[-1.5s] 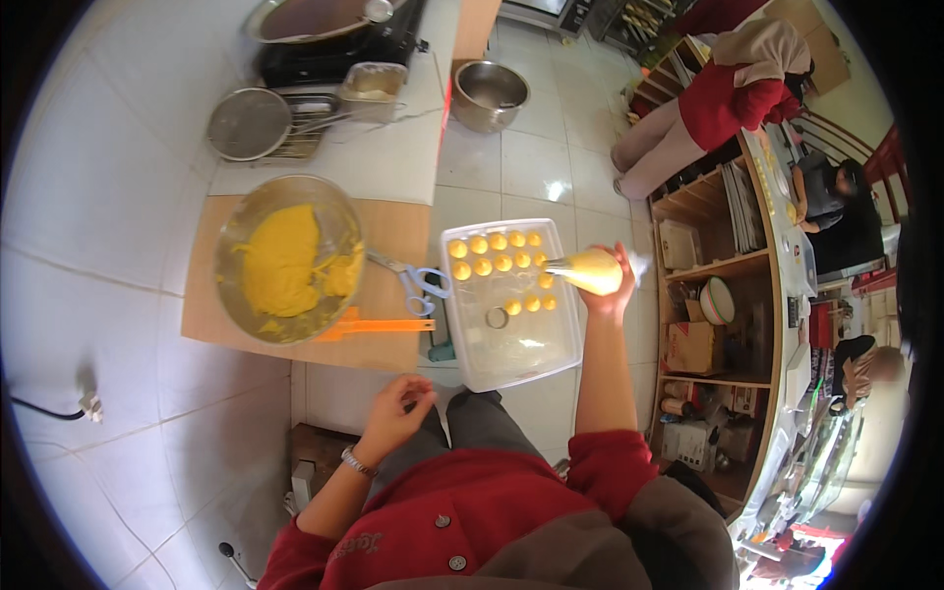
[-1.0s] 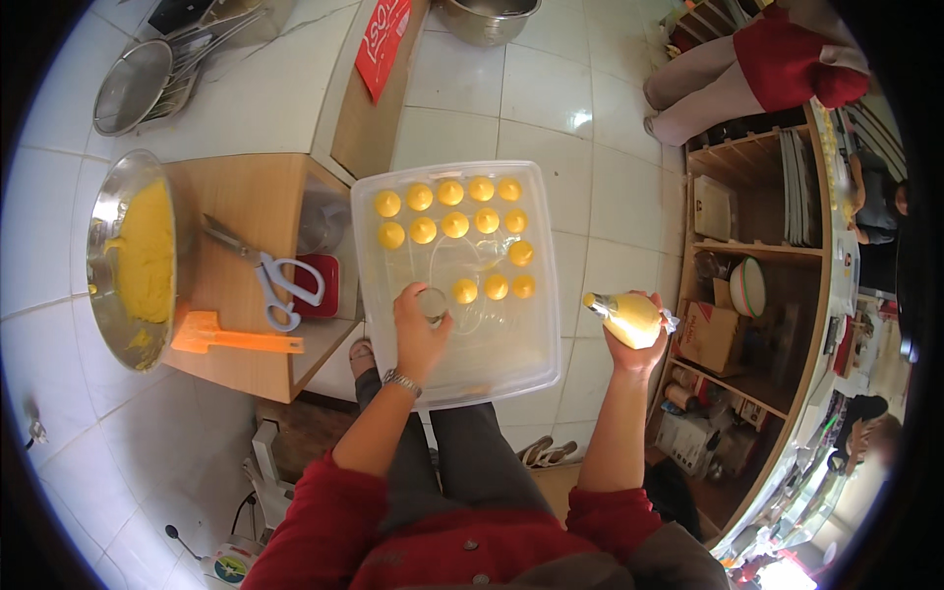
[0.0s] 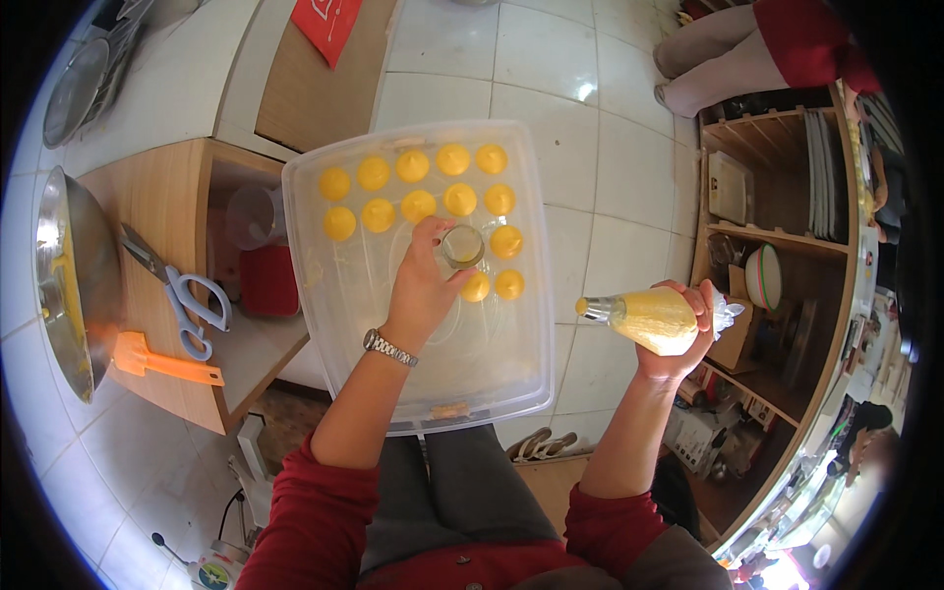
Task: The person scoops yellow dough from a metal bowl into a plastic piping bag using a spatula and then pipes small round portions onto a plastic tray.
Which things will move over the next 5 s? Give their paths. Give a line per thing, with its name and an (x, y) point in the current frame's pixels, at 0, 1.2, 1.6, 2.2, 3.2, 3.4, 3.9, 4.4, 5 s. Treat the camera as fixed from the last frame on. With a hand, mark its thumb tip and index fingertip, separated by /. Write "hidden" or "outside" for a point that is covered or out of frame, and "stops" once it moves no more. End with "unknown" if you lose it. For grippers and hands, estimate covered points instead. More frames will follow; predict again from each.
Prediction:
clear piping bag with yellow dough: hidden (662, 332) (610, 369) (510, 267) (503, 263) (503, 263) (505, 263) (598, 273) (449, 274)
small metal ring cutter: (462, 245) (464, 244) (464, 244) (472, 245) (471, 246) (471, 246) (469, 245) (435, 248) (429, 252)
left hand: (475, 270)/(442, 223) (475, 303)/(461, 245) (557, 338)/(570, 270) (467, 276)/(453, 224) (474, 273)/(466, 227) (474, 272)/(466, 226) (474, 273)/(466, 226) (446, 279)/(430, 229) (438, 278)/(420, 235)

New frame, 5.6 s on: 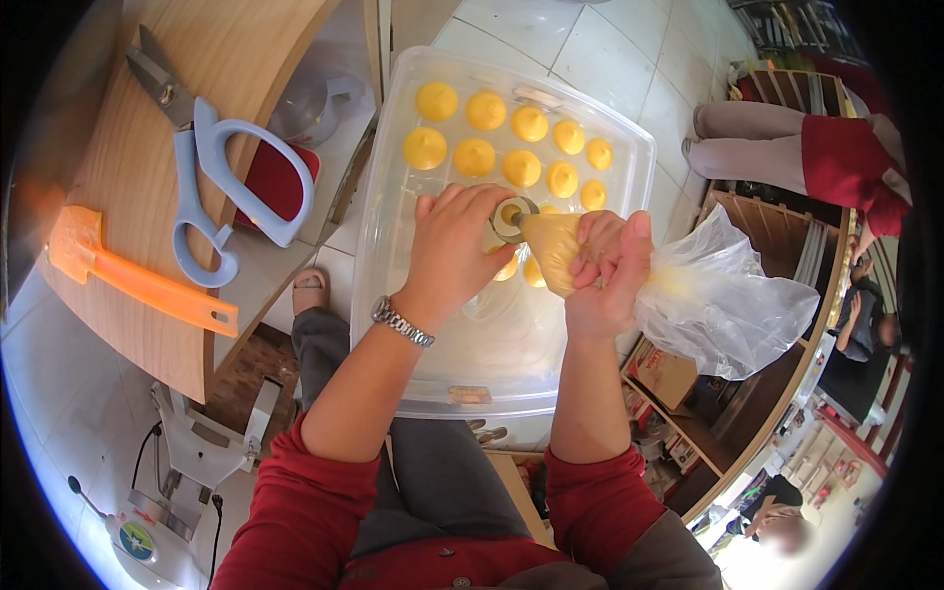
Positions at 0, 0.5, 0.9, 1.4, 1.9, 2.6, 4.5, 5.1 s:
clear piping bag with yellow dough: (578, 255) (578, 255) (613, 260) (664, 292) (607, 343) (656, 301) (529, 232) (628, 251)
small metal ring cutter: (513, 220) (514, 220) (515, 220) (465, 210) (457, 198) (464, 207) hidden (463, 212)
right hand: (643, 219)/(611, 279) (642, 212)/(621, 276) (687, 230)/(651, 280) (747, 284)/(716, 327) (696, 339)/(613, 338) (755, 307)/(700, 339) (602, 189)/(562, 250) (719, 250)/(679, 285)

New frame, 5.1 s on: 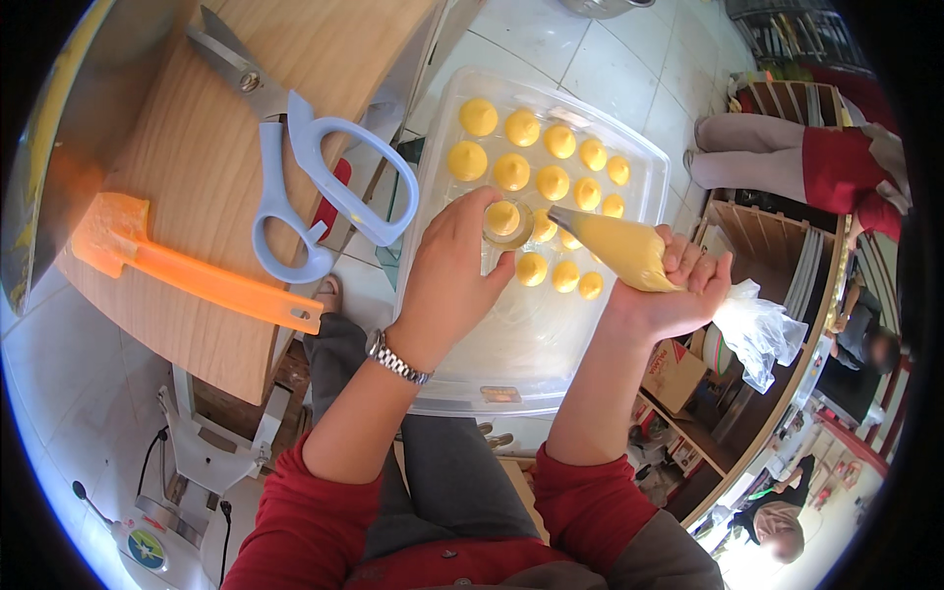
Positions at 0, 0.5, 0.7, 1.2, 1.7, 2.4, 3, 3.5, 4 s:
clear piping bag with yellow dough: (649, 260) (647, 270) (647, 270) (652, 276) (549, 244) (515, 227) (516, 227) (555, 225) (653, 286)
small metal ring cutter: (506, 223) (465, 215) stops
left hand: (509, 256)/(495, 198) (455, 245)/(449, 187) (454, 243)/(453, 190) (451, 241)/(455, 186) (452, 279)/(437, 227) (438, 341)/(416, 324) (439, 338)/(416, 318) (446, 319)/(417, 279) (460, 244)/(458, 193)
right hand: (727, 258)/(693, 289) (730, 266)/(698, 302) (731, 266)/(699, 303) (736, 272)/(701, 309) (637, 205)/(587, 262) (569, 174)/(543, 239) (568, 173)/(551, 238) (626, 191)/(595, 239) (701, 278)/(686, 313)

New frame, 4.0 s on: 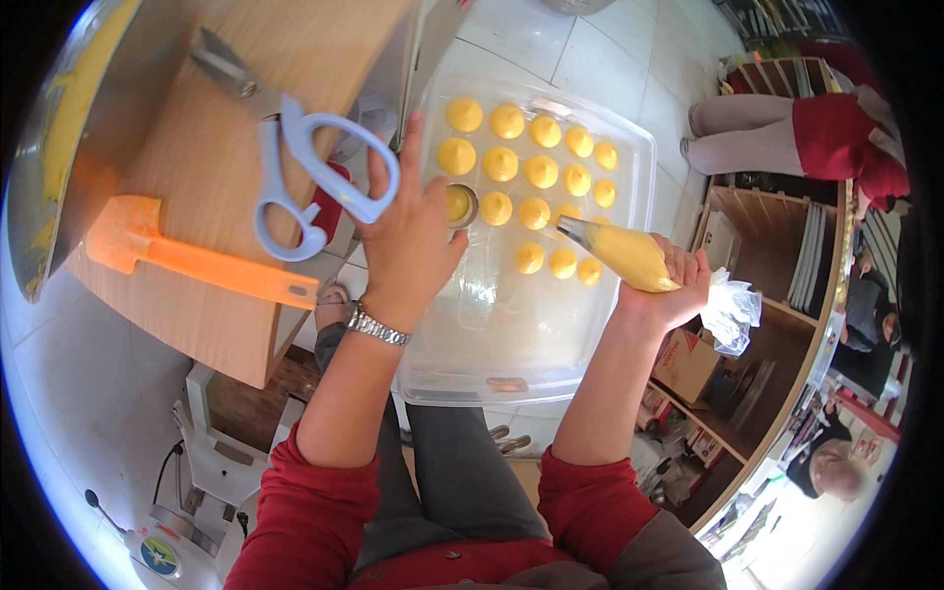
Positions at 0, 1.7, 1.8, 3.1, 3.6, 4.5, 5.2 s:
clear piping bag with yellow dough: (649, 264) (601, 289) (591, 288) (545, 273) (565, 274) (631, 288) (495, 273)
small metal ring cutter: (457, 206) (492, 256) (492, 256) (492, 256) (492, 256) (449, 255) (449, 253)
left hand: (456, 236)/(449, 187) (437, 279)/(423, 248) (427, 278)/(413, 252) (423, 291)/(414, 270) (485, 299)/(470, 229) (441, 287)/(436, 236) (415, 348)/(415, 341)
right hand: (697, 252)/(685, 288) (677, 281)/(624, 313) (662, 271)/(615, 312) (600, 248)/(569, 292) (629, 251)/(595, 291) (698, 275)/(671, 311) (552, 247)/(520, 296)

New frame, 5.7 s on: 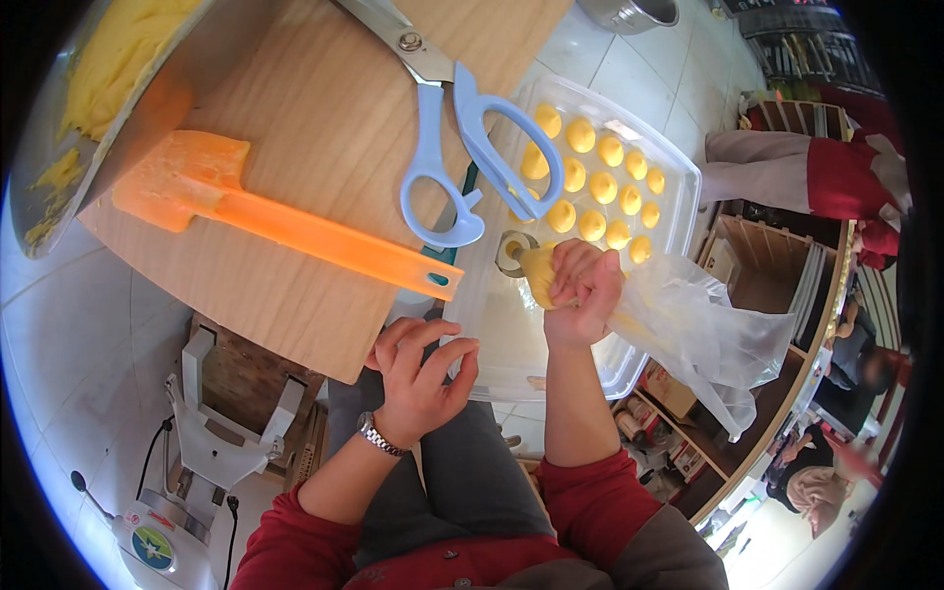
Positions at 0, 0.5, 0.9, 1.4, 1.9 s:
clear piping bag with yellow dough: (563, 280) (563, 277) (565, 278) (652, 302) (684, 358)
small metal ring cutter: (516, 254) (516, 254) (516, 254) (516, 254) (561, 283)
right hand: (615, 255)/(578, 298) (616, 250)/(585, 296) (616, 251)/(588, 294) (696, 290)/(680, 321) (722, 351)/(706, 377)

